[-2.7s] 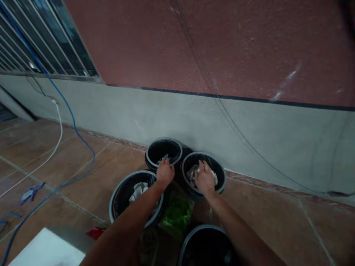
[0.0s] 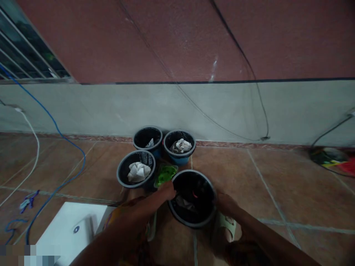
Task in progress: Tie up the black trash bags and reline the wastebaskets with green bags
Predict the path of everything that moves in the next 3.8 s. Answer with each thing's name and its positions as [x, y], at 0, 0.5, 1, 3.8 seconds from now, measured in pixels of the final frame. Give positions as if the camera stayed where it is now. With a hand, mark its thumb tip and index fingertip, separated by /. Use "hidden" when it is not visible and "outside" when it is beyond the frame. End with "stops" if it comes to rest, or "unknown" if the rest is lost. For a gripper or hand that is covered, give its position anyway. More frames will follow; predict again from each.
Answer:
grey wastebasket rim ring: [192, 198] [193, 198] [193, 197] [165, 145]

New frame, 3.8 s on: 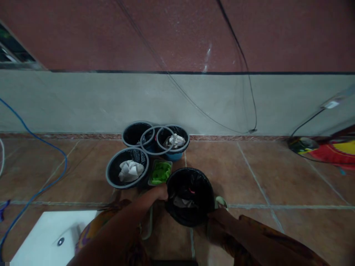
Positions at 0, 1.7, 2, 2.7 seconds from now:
black trash bag with red drawstring: [190, 197] [190, 191] stops
right hand: [208, 216]/[210, 213] [208, 171]/[206, 168] unknown

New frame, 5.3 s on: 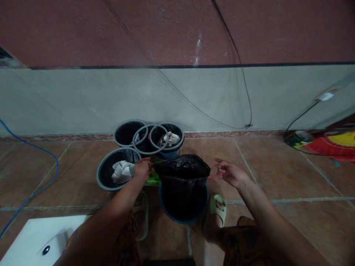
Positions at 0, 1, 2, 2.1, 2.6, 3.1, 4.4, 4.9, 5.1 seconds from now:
black trash bag with red drawstring: [183, 182] [185, 185] [185, 193] [183, 193] [185, 194] [183, 191] [184, 195] stops
left hand: [150, 164]/[152, 158] [166, 160]/[168, 154] [186, 167]/[190, 157] [183, 161]/[185, 153] [184, 172]/[185, 179] [173, 158]/[174, 164] [192, 182]/[191, 187] [184, 168]/[184, 174] [183, 174]/[184, 176]

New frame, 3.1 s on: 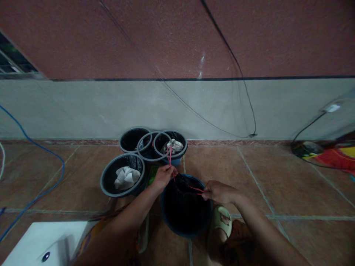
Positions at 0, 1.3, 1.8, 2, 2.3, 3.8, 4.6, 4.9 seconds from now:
left hand: [177, 166]/[177, 172] [195, 192]/[194, 197] [187, 177]/[187, 183] [186, 184]/[188, 185] [187, 186]/[189, 187] [178, 182]/[178, 186] [190, 184]/[189, 184] [192, 186]/[191, 190]
right hand: [200, 198]/[207, 203] [184, 174]/[189, 183] [186, 182]/[189, 188] [188, 183]/[190, 189] unknown

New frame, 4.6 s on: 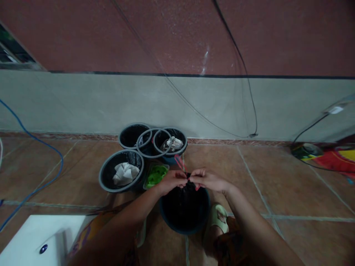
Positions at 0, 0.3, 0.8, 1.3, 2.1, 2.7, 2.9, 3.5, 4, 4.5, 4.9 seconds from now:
black trash bag with red drawstring: [185, 201] [186, 202] [186, 203] [185, 203] [186, 204] [186, 203] [186, 203] [185, 203] [184, 205] [187, 197] [219, 170]
left hand: [189, 182]/[188, 182] [191, 183]/[190, 187] [190, 178]/[186, 181] [185, 182]/[183, 180] [183, 178]/[185, 176] [184, 181]/[183, 183] [181, 182]/[182, 184] [183, 193]/[186, 187] [182, 192]/[183, 196] [189, 180]/[192, 173] [204, 162]/[204, 154]
right hand: [188, 180]/[193, 185] [186, 168]/[185, 174] [185, 181]/[185, 183] [186, 184]/[186, 186] [185, 178]/[184, 183] [191, 179]/[189, 183] [194, 178]/[192, 182] [192, 183]/[189, 180] [186, 194]/[182, 192] unknown

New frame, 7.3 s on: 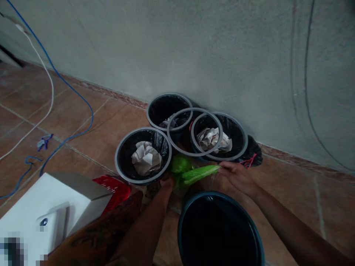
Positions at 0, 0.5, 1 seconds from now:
green plastic bag: [199, 174] [231, 192] hidden

